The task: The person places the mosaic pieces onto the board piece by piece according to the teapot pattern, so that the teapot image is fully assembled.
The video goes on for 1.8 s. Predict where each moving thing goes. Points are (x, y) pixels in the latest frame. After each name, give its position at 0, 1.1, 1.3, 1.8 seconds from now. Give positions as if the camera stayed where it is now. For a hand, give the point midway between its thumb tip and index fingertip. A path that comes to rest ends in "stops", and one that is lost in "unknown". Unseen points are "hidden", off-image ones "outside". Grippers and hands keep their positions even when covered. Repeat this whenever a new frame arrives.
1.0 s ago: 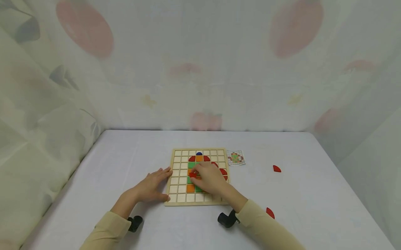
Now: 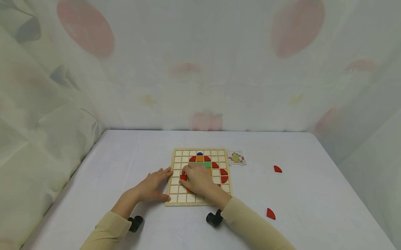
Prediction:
right hand: (177, 178) (177, 181) (177, 180) (185, 175)

